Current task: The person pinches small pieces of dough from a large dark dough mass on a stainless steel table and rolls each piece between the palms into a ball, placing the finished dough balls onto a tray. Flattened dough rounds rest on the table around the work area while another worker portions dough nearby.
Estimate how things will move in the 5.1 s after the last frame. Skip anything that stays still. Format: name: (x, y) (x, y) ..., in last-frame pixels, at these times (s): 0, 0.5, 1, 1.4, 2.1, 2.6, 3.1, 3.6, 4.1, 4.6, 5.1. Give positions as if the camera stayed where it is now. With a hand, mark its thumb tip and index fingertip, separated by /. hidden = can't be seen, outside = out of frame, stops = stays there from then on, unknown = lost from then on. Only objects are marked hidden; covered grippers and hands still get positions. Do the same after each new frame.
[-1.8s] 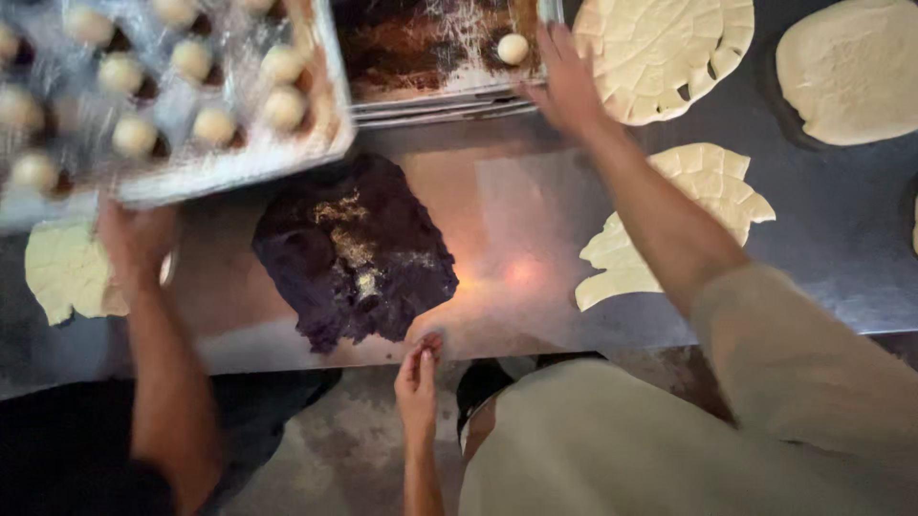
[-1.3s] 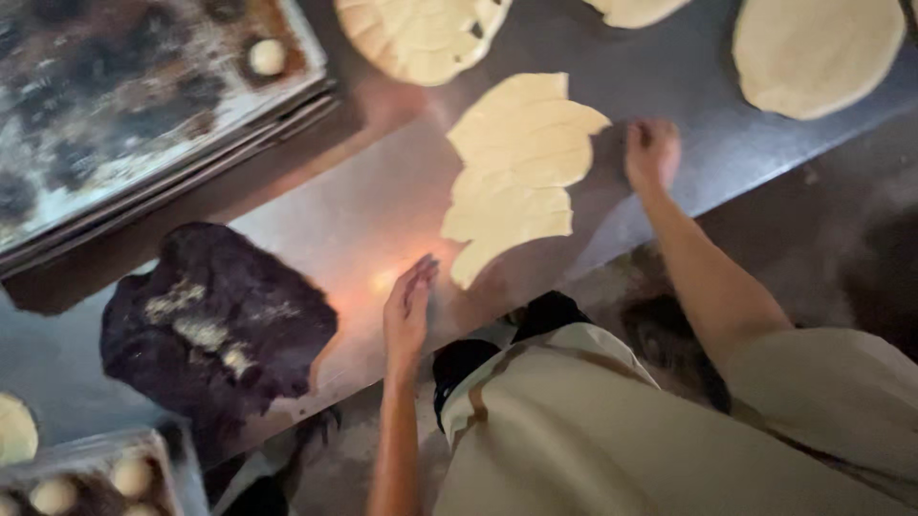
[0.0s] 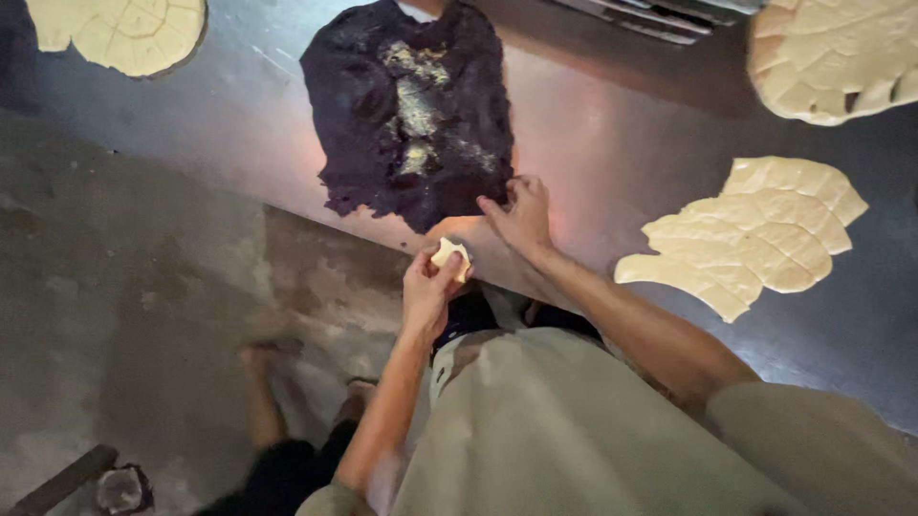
small pale dough piece: (450, 258) (448, 225) (443, 232) (465, 220) (595, 182) (630, 215) (578, 228) (587, 218) (587, 199) (574, 195) (578, 188)
pinch of dark purple dough: hidden hidden (515, 194) (516, 191) (604, 190) (632, 219) (575, 233) hidden hidden hidden hidden
left hand: (453, 252)/(453, 241) (457, 232)/(458, 215) (446, 236)/(453, 220) (463, 217)/(470, 210) (588, 199)/(595, 174) (611, 217)/(617, 191) (570, 234)/(579, 212) (569, 237)/(579, 213) (569, 216)/(583, 193) (571, 194)/(581, 182) (566, 191)/(578, 181)
right hand: (485, 204)/(509, 186) (490, 225)/(512, 185) (513, 200)/(512, 180) (505, 201)/(511, 185) (612, 203)/(623, 178) (644, 235)/(644, 205) (587, 227)/(589, 205) (589, 228)/(588, 214) (591, 204)/(599, 188) (589, 199)/(574, 195) (587, 196)/(590, 178)

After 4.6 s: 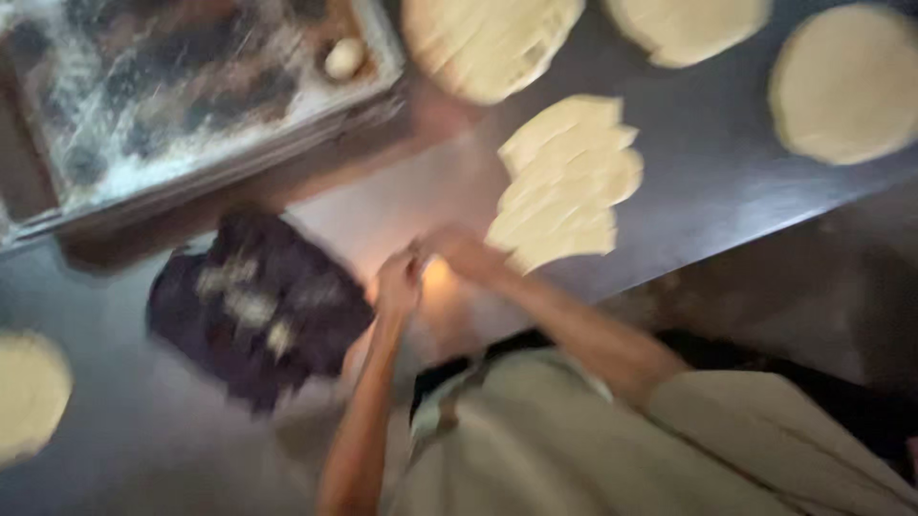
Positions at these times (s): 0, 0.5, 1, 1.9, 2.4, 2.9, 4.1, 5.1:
small pale dough piece: (420, 258) (420, 252) (419, 255) (435, 253) (430, 254) hidden (421, 254) (329, 152)
left hand: (421, 257)/(420, 243) (412, 261)/(413, 248) (413, 266)/(388, 233) (428, 263)/(421, 240) (437, 269)/(401, 244) (352, 337)/(331, 310) (386, 265)/(410, 239) (295, 370)/(312, 336)
right hand: (428, 255)/(417, 261) (427, 253)/(419, 239) (422, 255)/(411, 248) (451, 255)/(434, 246) (411, 229)/(392, 175) (408, 270)/(385, 240) (452, 257)/(428, 240) unknown

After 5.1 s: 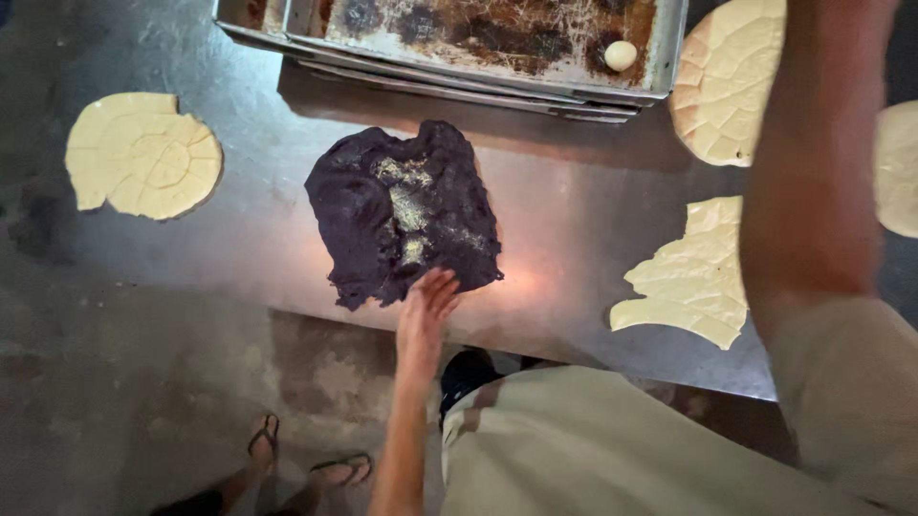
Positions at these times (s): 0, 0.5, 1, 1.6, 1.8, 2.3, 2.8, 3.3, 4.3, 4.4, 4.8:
small pale dough piece: (549, 129) (547, 49) (547, 49) (547, 49) (547, 49) hidden hidden hidden hidden hidden hidden
small pale dough piece: hidden hidden hidden (858, 406) (753, 333) (487, 320) (451, 307) (452, 324) (540, 254) (571, 234) (643, 280)
pinch of dark purple dough: hidden hidden hidden hidden hidden hidden hidden (492, 230) (581, 228) (581, 239) (649, 285)
left hand: (415, 291)/(438, 271) (475, 276)/(490, 266) (672, 311)/(681, 307) (660, 326)/(667, 326) (668, 309)/(690, 327) (486, 306)/(489, 296) (446, 301)/(450, 288) (436, 286)/(453, 312) (525, 249)/(536, 244) (562, 247)/(567, 236) (647, 295)/(643, 265)

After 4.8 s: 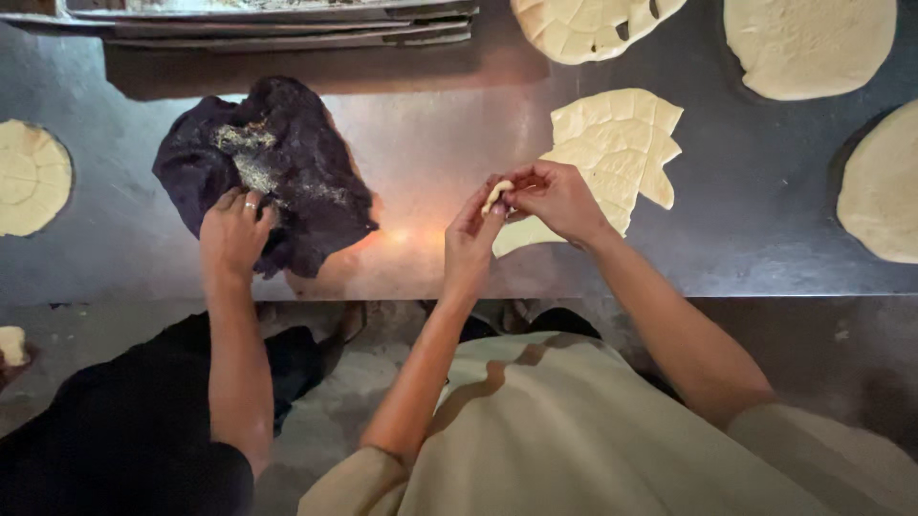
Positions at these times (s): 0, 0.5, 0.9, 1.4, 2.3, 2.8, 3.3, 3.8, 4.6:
small pale dough piece: (498, 195) (459, 206) (461, 219) (452, 204) (448, 202) (444, 205) (439, 200) (464, 200) (452, 198)
left hand: (499, 208)/(495, 180) (458, 217)/(455, 201) (457, 218)/(449, 206) (449, 213)/(446, 202) (443, 212)/(442, 197) (437, 200)/(437, 190) (427, 200)/(425, 178) (456, 198)/(460, 177) (367, 282)/(340, 250)
right hand: (509, 197)/(505, 182) (469, 214)/(464, 206) (462, 217)/(459, 202) (459, 207)/(450, 195) (455, 206)/(449, 189) (444, 207)/(439, 188) (439, 196)/(441, 186) (486, 188)/(473, 176) (430, 214)/(413, 177)

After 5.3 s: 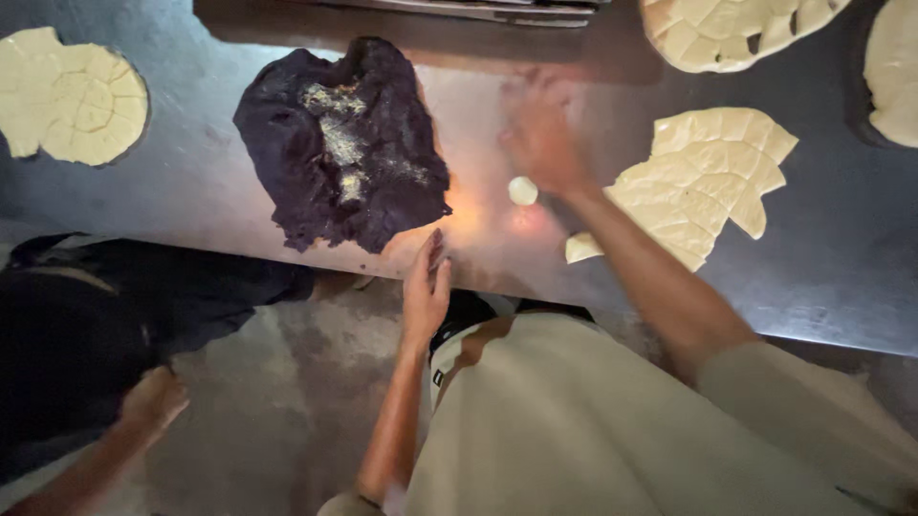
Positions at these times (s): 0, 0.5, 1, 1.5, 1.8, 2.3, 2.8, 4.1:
small pale dough piece: (524, 191) (531, 183) outside outside outside outside outside hidden
small pale dough piece: hidden hidden hidden hidden hidden (692, 308) (610, 238) (412, 282)
left hand: (447, 261)/(437, 231) (416, 268)/(417, 250) (349, 254)/(352, 235) (502, 237)/(513, 222) (593, 252)/(604, 237) (614, 257)/(657, 240) (597, 206)/(621, 214) (405, 271)/(411, 264)
right hand: (507, 142)/(510, 94) (513, 182)/(506, 163) outside (812, 225)/(819, 224) (709, 246)/(713, 259) (683, 319)/(688, 297) (629, 242)/(632, 206) (442, 198)/(447, 178)

